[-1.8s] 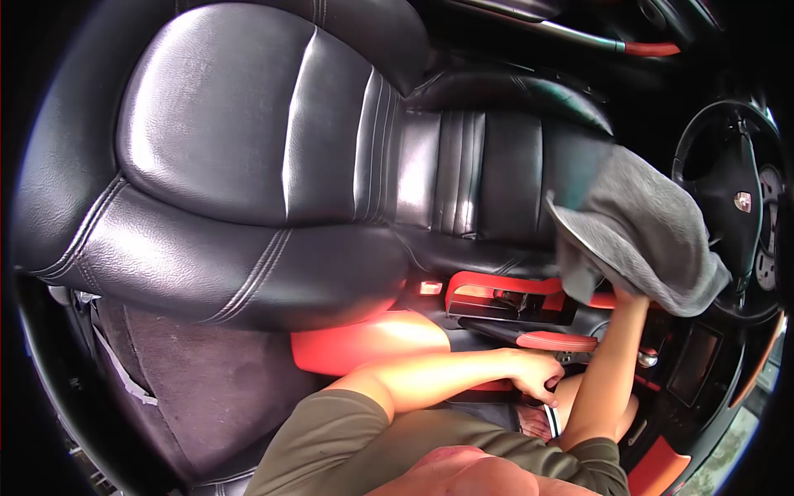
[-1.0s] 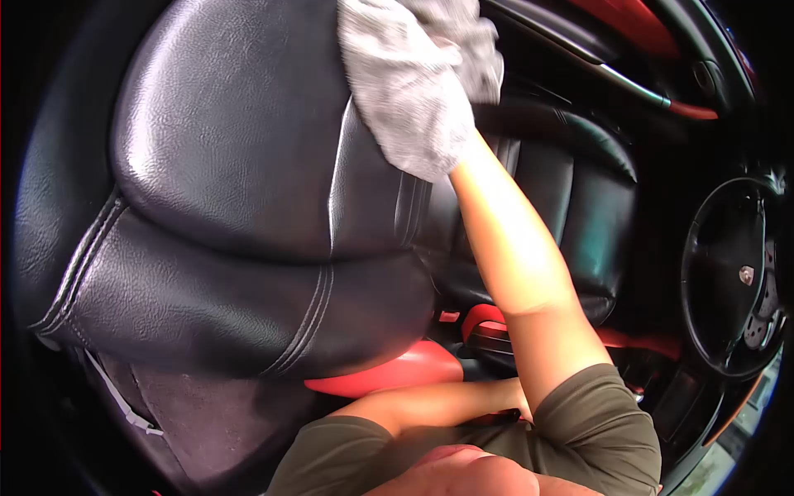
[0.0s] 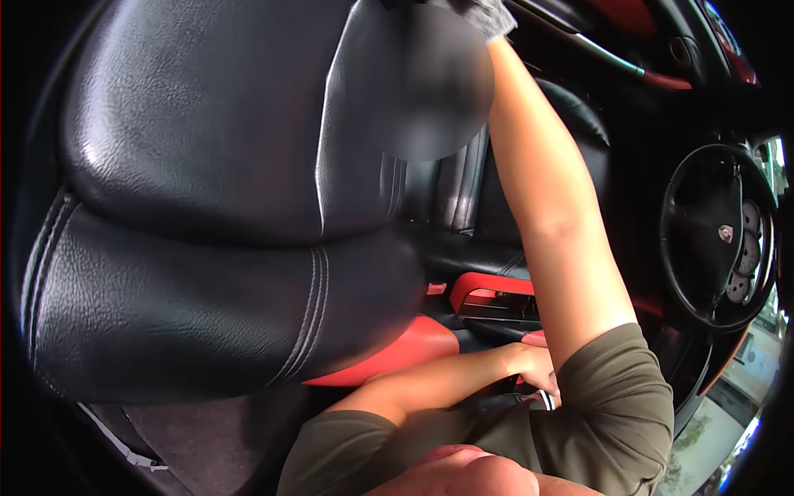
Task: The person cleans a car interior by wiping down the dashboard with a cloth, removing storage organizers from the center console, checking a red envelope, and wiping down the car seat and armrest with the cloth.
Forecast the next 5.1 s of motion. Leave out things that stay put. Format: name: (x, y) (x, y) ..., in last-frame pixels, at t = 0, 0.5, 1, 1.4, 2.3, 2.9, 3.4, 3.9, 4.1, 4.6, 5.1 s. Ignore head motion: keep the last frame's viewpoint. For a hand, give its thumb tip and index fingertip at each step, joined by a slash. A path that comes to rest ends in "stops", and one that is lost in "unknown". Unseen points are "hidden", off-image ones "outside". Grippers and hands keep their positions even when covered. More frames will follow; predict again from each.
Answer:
gray microfiber cloth: (486, 17) (433, 111) (282, 155) (369, 231) (409, 242) (410, 238) (468, 131) (458, 125) (500, 141) (487, 196) (541, 232)
left hand: (554, 396)/(564, 387) (560, 385)/(570, 377) (556, 388)/(561, 383) (552, 395)/(553, 382) (556, 396)/(561, 376) (559, 391)/(563, 379) (554, 386)/(561, 373) (561, 380)/(574, 364) (556, 389)/(566, 372) (552, 392)/(545, 374) (551, 393)/(543, 372)
right hand: (430, 16)/(441, 10) (434, 88)/(435, 87) (287, 204)/(288, 187) (405, 279)/(370, 245) (405, 287)/(400, 249) (393, 217)/(387, 204) (486, 127)/(475, 118) (427, 140)/(439, 130) (499, 152)/(513, 148) (470, 225)/(472, 192) (560, 255)/(565, 250)

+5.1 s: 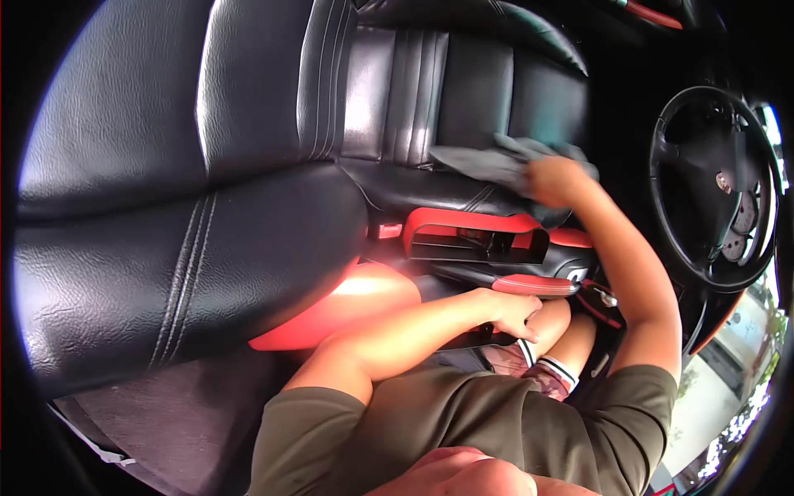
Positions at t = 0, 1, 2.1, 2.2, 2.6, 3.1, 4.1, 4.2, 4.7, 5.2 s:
gray microfiber cloth: (511, 164) (475, 212) (576, 228) (593, 239) (542, 259) (591, 282) (413, 204) (420, 215) (582, 328) (523, 354)
red and black seat-gap organizer: (475, 236) (475, 236) (541, 255) (536, 247) (493, 246) (504, 260) stops
left hand: (531, 345)/(522, 322) (531, 343)/(520, 320) (540, 345)/(526, 322) (538, 345)/(524, 321) (536, 345)/(521, 324) (533, 350)/(514, 330) (521, 347)/(517, 335) (522, 347)/(518, 335) (526, 354)/(516, 337) (532, 328)/(536, 325)
right hand: (534, 190)/(540, 185) (451, 207)/(442, 206) (600, 209)/(599, 223) (601, 220)/(596, 232) (557, 222)/(550, 223) (614, 284)/(610, 264) (411, 252)/(413, 237) (423, 247)/(422, 238) (636, 343)/(634, 310) (531, 358)/(535, 340)

